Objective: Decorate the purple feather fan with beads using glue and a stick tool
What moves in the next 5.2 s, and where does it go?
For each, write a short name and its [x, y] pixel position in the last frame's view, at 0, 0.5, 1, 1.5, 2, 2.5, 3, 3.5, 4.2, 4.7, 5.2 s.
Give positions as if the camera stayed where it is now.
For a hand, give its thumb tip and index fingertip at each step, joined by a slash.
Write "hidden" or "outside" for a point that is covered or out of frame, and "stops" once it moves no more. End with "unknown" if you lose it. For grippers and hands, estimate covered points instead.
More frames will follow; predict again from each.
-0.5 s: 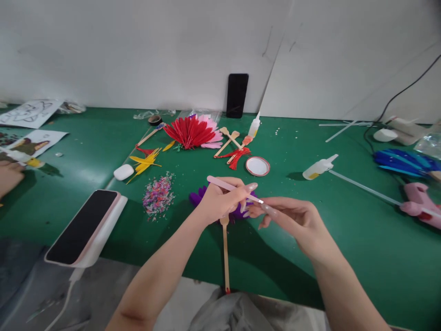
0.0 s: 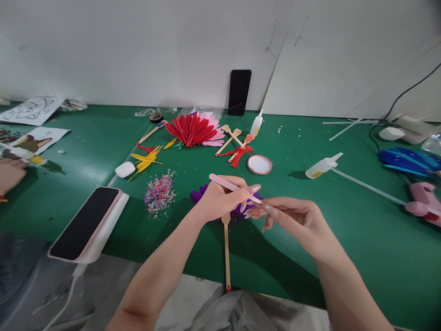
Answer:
pink tweezer-like stick tool: [236, 189] [237, 189] [237, 189] [237, 189] [238, 190] [239, 190] [241, 191] [241, 189] [242, 186] [242, 187] [240, 208]
left hand: [260, 187]/[244, 205] [259, 189]/[243, 206] [259, 189]/[244, 206] [261, 189]/[244, 207] [261, 188]/[244, 206] [263, 190]/[246, 206] [263, 193]/[247, 207] [261, 188]/[245, 203] [255, 183]/[249, 199] [253, 182]/[247, 198] [267, 203]/[258, 221]
right hand: [266, 209]/[254, 204] [266, 210]/[256, 206] [264, 209]/[254, 205] [263, 211]/[255, 205] [263, 210]/[255, 207] [269, 203]/[259, 215] [255, 209]/[259, 214] [256, 210]/[256, 213] [259, 205]/[258, 209] [259, 216]/[261, 217] [277, 209]/[266, 205]

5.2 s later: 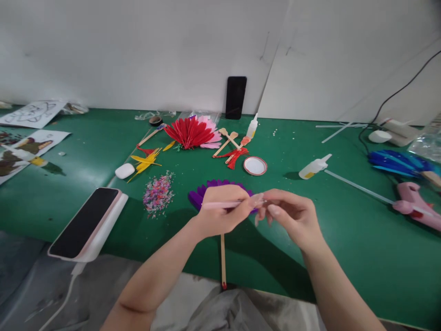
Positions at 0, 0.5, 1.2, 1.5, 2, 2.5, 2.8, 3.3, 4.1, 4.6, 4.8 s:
pink tweezer-like stick tool: [233, 204] [232, 200] [232, 203] [246, 234] [261, 252] [267, 266] [263, 248] [228, 187] [219, 178] stops
white glue bottle with yellow label: [314, 167] [314, 167] [314, 167] [314, 167] [314, 167] [314, 167] [314, 167] [314, 167] [301, 145] [310, 112] [312, 110]
left hand: [257, 199]/[250, 217] [251, 193]/[242, 216] [253, 197]/[245, 217] [261, 220]/[257, 224] [270, 236]/[267, 235] [284, 253]/[272, 251] [279, 237]/[274, 239] [244, 181]/[241, 198] [227, 167]/[224, 182] [220, 166]/[221, 180] [219, 167]/[221, 178]
right hand: [266, 205]/[258, 202] [266, 205]/[261, 201] [264, 214]/[263, 203] [286, 192]/[266, 208] [280, 206]/[292, 234] [276, 235]/[298, 248] [270, 220]/[293, 234] [328, 163]/[360, 156] [291, 175]/[286, 131] [281, 116]/[272, 109] [304, 102]/[289, 100]

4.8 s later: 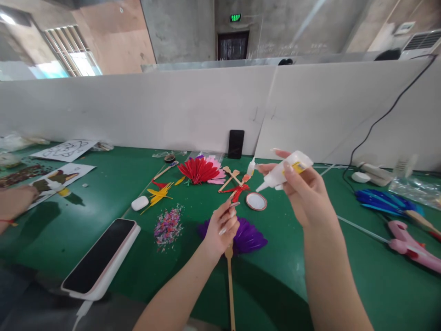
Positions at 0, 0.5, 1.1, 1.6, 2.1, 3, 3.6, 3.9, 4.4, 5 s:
pink tweezer-like stick tool: [229, 210] [238, 212] [255, 212] [248, 213] [246, 213] [250, 214] stops
white glue bottle with yellow label: [287, 171] [297, 183] [317, 184] [306, 189] [303, 191] [323, 208] [319, 206] [314, 202] [311, 195] [308, 190]
left hand: [228, 202]/[231, 211] [238, 207]/[240, 218] [253, 205]/[259, 221] [248, 207]/[251, 220] [248, 207]/[251, 219] [250, 207]/[255, 221] stops
right hand: [281, 167]/[274, 163] [321, 157]/[301, 173] [363, 153]/[330, 177] [360, 153]/[314, 180] [331, 149]/[312, 179] [361, 153]/[339, 189] [344, 155]/[328, 194] [344, 149]/[325, 188] [349, 152]/[325, 181] [388, 151]/[319, 175]

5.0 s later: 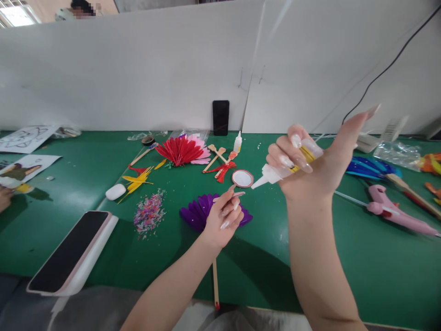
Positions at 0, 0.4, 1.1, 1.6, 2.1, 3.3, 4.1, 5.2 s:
white glue bottle with yellow label: [290, 163] [269, 154] [276, 156] [284, 163] [280, 169] [287, 170] [286, 173] [281, 172]
right hand: [403, 95]/[305, 141] [348, 102]/[284, 128] [352, 99]/[290, 141] [341, 102]/[302, 151] [336, 105]/[302, 158] [327, 123]/[307, 162] [325, 125]/[311, 170] [303, 130]/[302, 166]

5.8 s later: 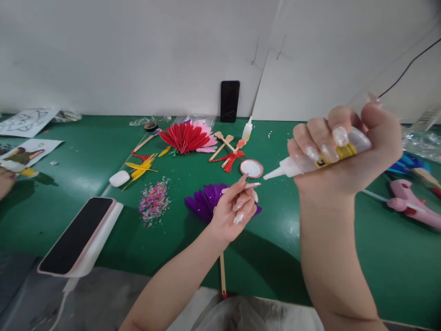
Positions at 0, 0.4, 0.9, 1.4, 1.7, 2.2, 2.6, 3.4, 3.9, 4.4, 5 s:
white glue bottle with yellow label: [321, 155] [328, 152] [323, 156] [314, 159] [314, 159] [317, 161] [318, 160] [325, 159] [323, 159] [312, 160] [315, 159]
right hand: [371, 103]/[356, 143] [395, 88]/[364, 136] [369, 101]/[354, 145] [353, 110]/[342, 146] [351, 111]/[342, 147] [360, 113]/[351, 151] [361, 111]/[348, 153] [373, 107]/[355, 148] [367, 110]/[350, 144] [348, 115]/[338, 146] [345, 118]/[340, 142]

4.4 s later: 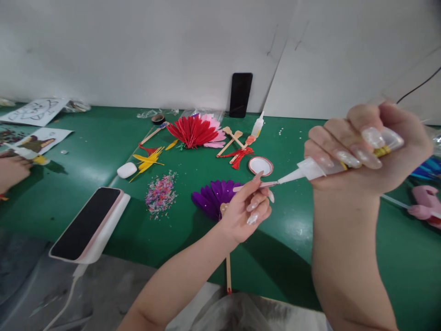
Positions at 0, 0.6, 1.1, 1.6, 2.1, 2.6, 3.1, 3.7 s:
right hand: [408, 103]/[375, 142] [399, 107]/[376, 139] [397, 113]/[376, 140] [401, 109]/[378, 141] [430, 95]/[383, 140] [416, 110]/[382, 145] [412, 110]/[378, 145] [397, 111]/[372, 144]

